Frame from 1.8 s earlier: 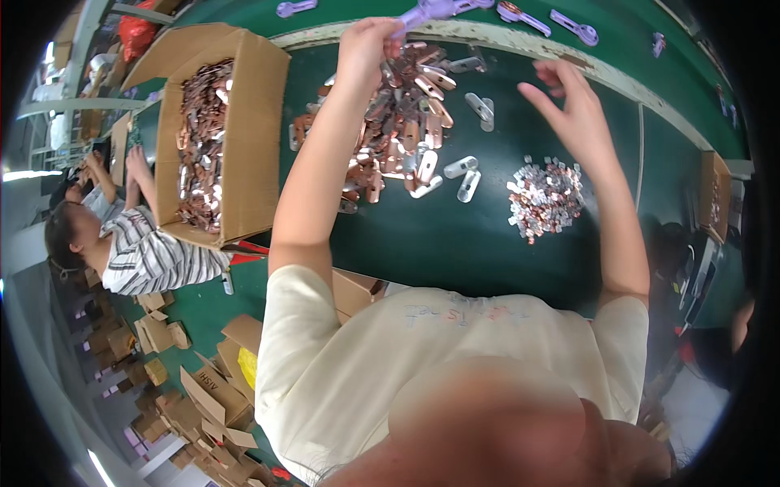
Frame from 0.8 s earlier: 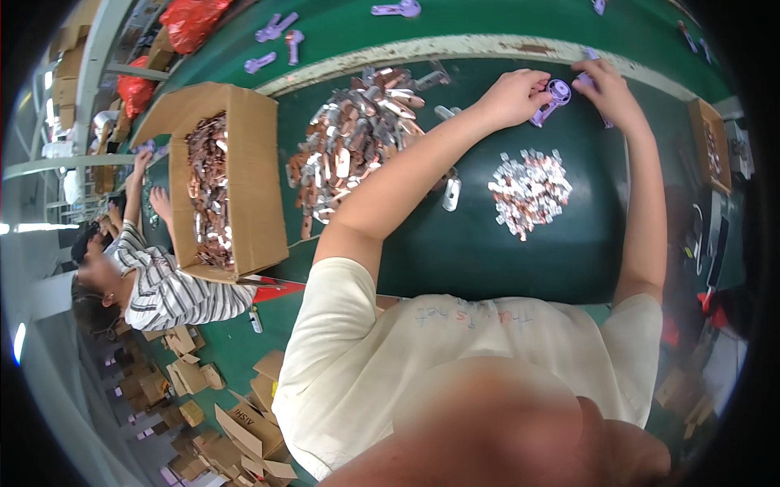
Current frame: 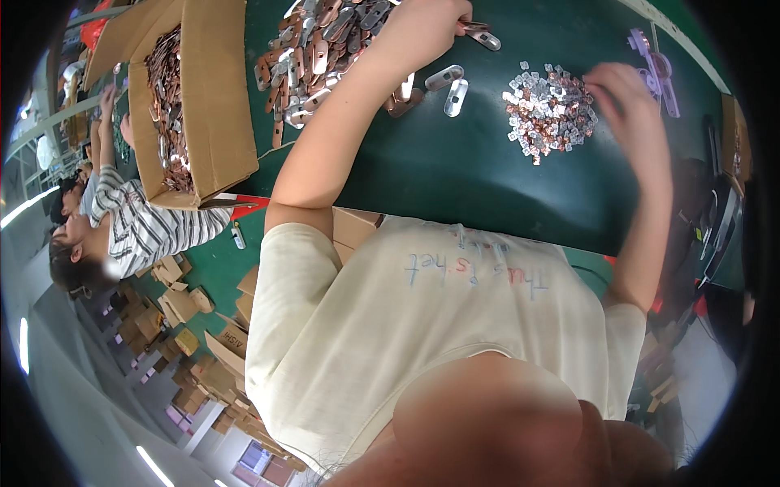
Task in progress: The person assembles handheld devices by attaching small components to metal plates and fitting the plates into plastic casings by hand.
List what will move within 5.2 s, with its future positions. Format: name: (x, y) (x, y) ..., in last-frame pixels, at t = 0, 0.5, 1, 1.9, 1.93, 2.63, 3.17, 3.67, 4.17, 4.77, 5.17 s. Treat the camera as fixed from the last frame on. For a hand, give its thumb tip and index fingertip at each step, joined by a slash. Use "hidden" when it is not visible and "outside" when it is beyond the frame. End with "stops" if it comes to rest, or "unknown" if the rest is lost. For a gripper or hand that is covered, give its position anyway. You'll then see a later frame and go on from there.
purple plastic casing: (640, 44) (640, 44) (640, 44) (664, 44) (673, 38) (531, 95) (526, 103) (527, 76) hidden hidden hidden
oblong metal plate: (473, 26) (480, 70) (516, 97) (493, 100) (491, 96) (518, 95) (511, 103) hidden hidden hidden hidden
oblong metal plate: (485, 39) (485, 39) (485, 39) (485, 39) (485, 39) (485, 39) (485, 39) (485, 39) (473, 32) (457, 53) (459, 63)
small square button: hidden hidden (524, 97) (499, 100) (498, 97) hidden hidden hidden hidden hidden hidden
left hand: (468, 26)/(474, 18) (465, 80)/(477, 65) (508, 116)/(510, 79) (486, 111)/(487, 82) (485, 109)/(486, 80) (478, 113)/(488, 70) (490, 109)/(494, 82) (486, 83)/(477, 69) (476, 43)/(470, 39) (456, 68)/(451, 47) (459, 81)/(456, 56)
right hand: (605, 94)/(606, 85) (539, 79)/(534, 64) (548, 116)/(549, 90) (647, 49)/(656, 27) (657, 48)/(666, 28) (540, 122)/(568, 66) (530, 127)/(545, 76) (523, 91)/(532, 61) (535, 63)/(534, 53) (506, 90)/(510, 82) (508, 83)/(510, 74)

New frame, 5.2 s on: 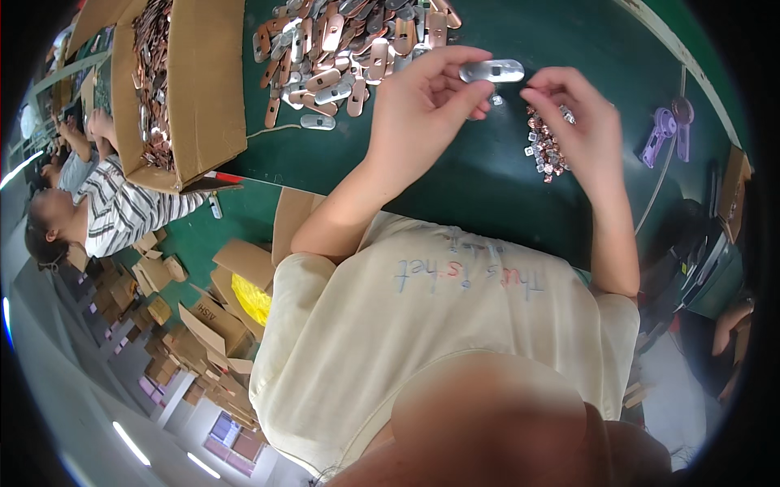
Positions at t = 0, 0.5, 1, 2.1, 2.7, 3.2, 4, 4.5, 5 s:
purple plastic casing: (659, 134) (659, 134) (659, 134) (659, 134) (659, 134) (667, 140) (584, 150) (568, 150) (563, 144)
oblong metal plate: (491, 72) (529, 109) (548, 123) (559, 136) (544, 121) (539, 123) (520, 128) (544, 146) hidden
small square button: (525, 91) (538, 111) (556, 126) (566, 133) (558, 122) (547, 125) (546, 138) (545, 146) hidden
left hand: (486, 89)/(485, 61) (518, 125)/(527, 93) (535, 145)/(545, 107) (549, 156)/(558, 126) (538, 144)/(541, 99) (522, 139)/(532, 98) (504, 148)/(528, 109) (513, 157)/(530, 128) (513, 135)/(503, 119)
right hand: (532, 97)/(536, 88) (550, 127)/(547, 98) (616, 156)/(624, 147) (570, 150)/(580, 135) (674, 153)/(672, 111) (666, 128)/(675, 113) (587, 169)/(618, 124) (566, 170)/(589, 129) (550, 149)/(568, 125)

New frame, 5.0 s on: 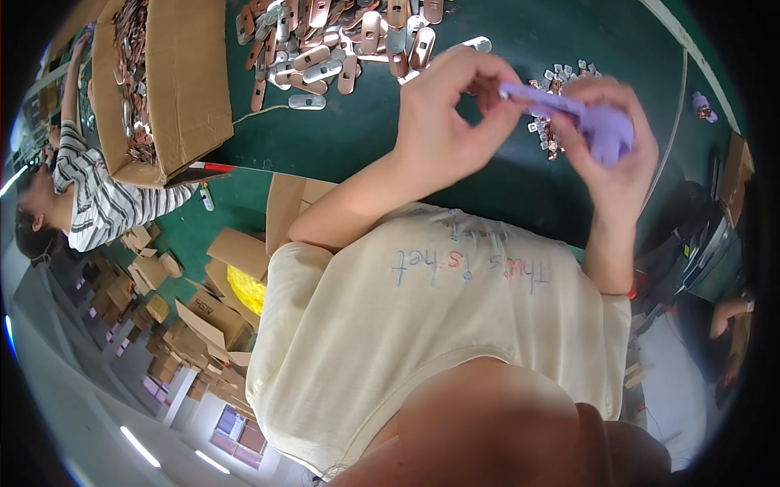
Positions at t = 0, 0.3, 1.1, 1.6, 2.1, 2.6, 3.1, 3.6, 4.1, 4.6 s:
purple plastic casing: (703, 107) (703, 107) (703, 107) (703, 107) (704, 110) (627, 102) (583, 123) (566, 120) (571, 112) hidden
oblong metal plate: (473, 46) (482, 51) (500, 34) (541, 75) (519, 63) (542, 80) (565, 114) (549, 109) (557, 101) hidden
small square button: hidden hidden (545, 40) (554, 76) (526, 64) (550, 81) (573, 112) hidden hidden hidden
left hand: (518, 102)/(507, 85) (478, 53)/(469, 33) (484, 38)/(485, 29) (534, 94)/(536, 58) (507, 81)/(506, 43) (529, 101)/(531, 58) (534, 129)/(547, 81) (530, 107)/(535, 83) (528, 90)/(523, 69) (482, 85)/(467, 65)
right hand: (558, 119)/(577, 93) outside (560, 50)/(553, 30) (558, 89)/(571, 66) (688, 87)/(714, 104) (598, 137)/(642, 87) (577, 142)/(599, 101) (558, 133)/(581, 96) (553, 118)/(580, 93) outside

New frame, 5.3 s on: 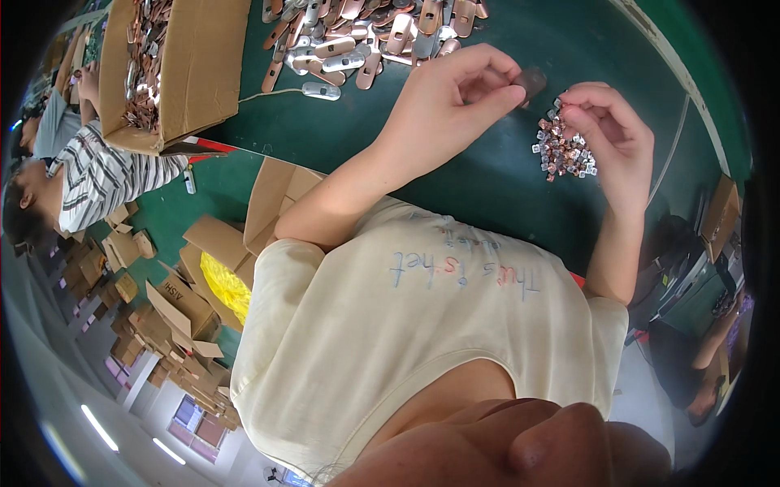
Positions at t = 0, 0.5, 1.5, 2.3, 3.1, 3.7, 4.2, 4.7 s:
purple plastic casing: hidden hidden hidden hidden outside (566, 139) (554, 147) (545, 94)
oblong metal plate: (526, 85) (528, 78) (537, 88) (477, 27) (496, 37) (554, 134) (541, 140) (532, 91)
small square button: (559, 102) (567, 116) hidden (487, 33) (502, 41) (565, 134) hidden hidden
left hand: (514, 101)/(516, 69) (528, 84)/(537, 55) (534, 103)/(548, 84) (479, 44)/(477, 22) (493, 57)/(492, 30) (526, 140)/(541, 97) (525, 129)/(529, 99) (516, 92)/(498, 66)
right hand: (563, 113)/(561, 94) (571, 131)/(579, 112) (561, 131)/(563, 118) unknown

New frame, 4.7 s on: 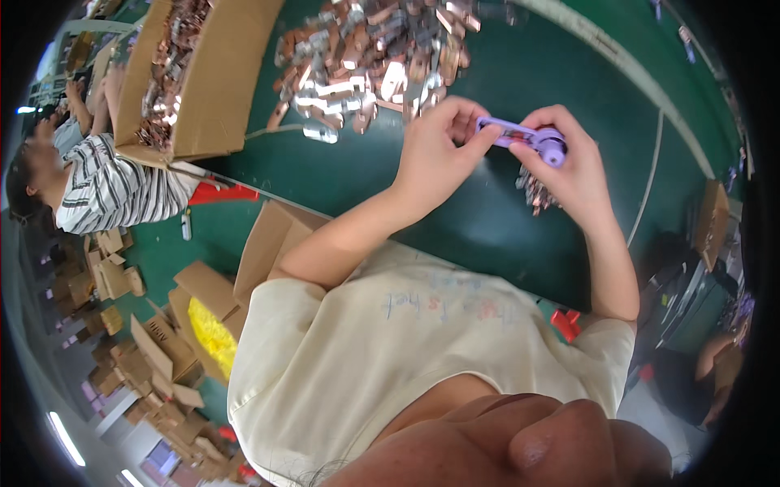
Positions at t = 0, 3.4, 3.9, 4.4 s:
left hand: (499, 138)/(483, 118) (169, 464)/(167, 475) (442, 118)/(431, 102) (492, 108)/(492, 104)
right hand: (521, 138)/(535, 121) outside (548, 166)/(550, 145) (552, 142)/(553, 138)

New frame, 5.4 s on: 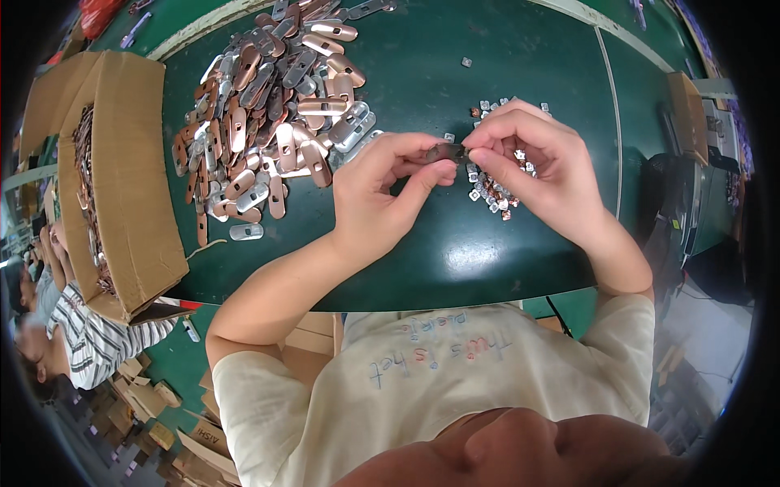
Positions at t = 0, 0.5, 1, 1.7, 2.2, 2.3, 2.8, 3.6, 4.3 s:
purple plastic casing: hidden hidden outside outside outside outside outside hidden (499, 222)
oblong metal plate: (444, 153) (451, 144) (448, 127) (458, 134) (456, 140) (457, 146) (446, 134) (405, 113) (477, 197)
small square button: (468, 152) (453, 139) hidden hidden hidden hidden hidden (415, 111) (474, 198)
left hand: (440, 168)/(435, 139) (440, 158)/(437, 130) (447, 142)/(442, 119) (458, 148)/(453, 126) (456, 154)/(451, 130) (455, 158)/(451, 134) (446, 148)/(440, 122) (403, 137)/(395, 96) (446, 228)/(443, 169)
right hand: (484, 157)/(479, 143) (465, 147)/(463, 124) (440, 70)/(438, 38) outside outside outside outside outside (519, 210)/(520, 167)

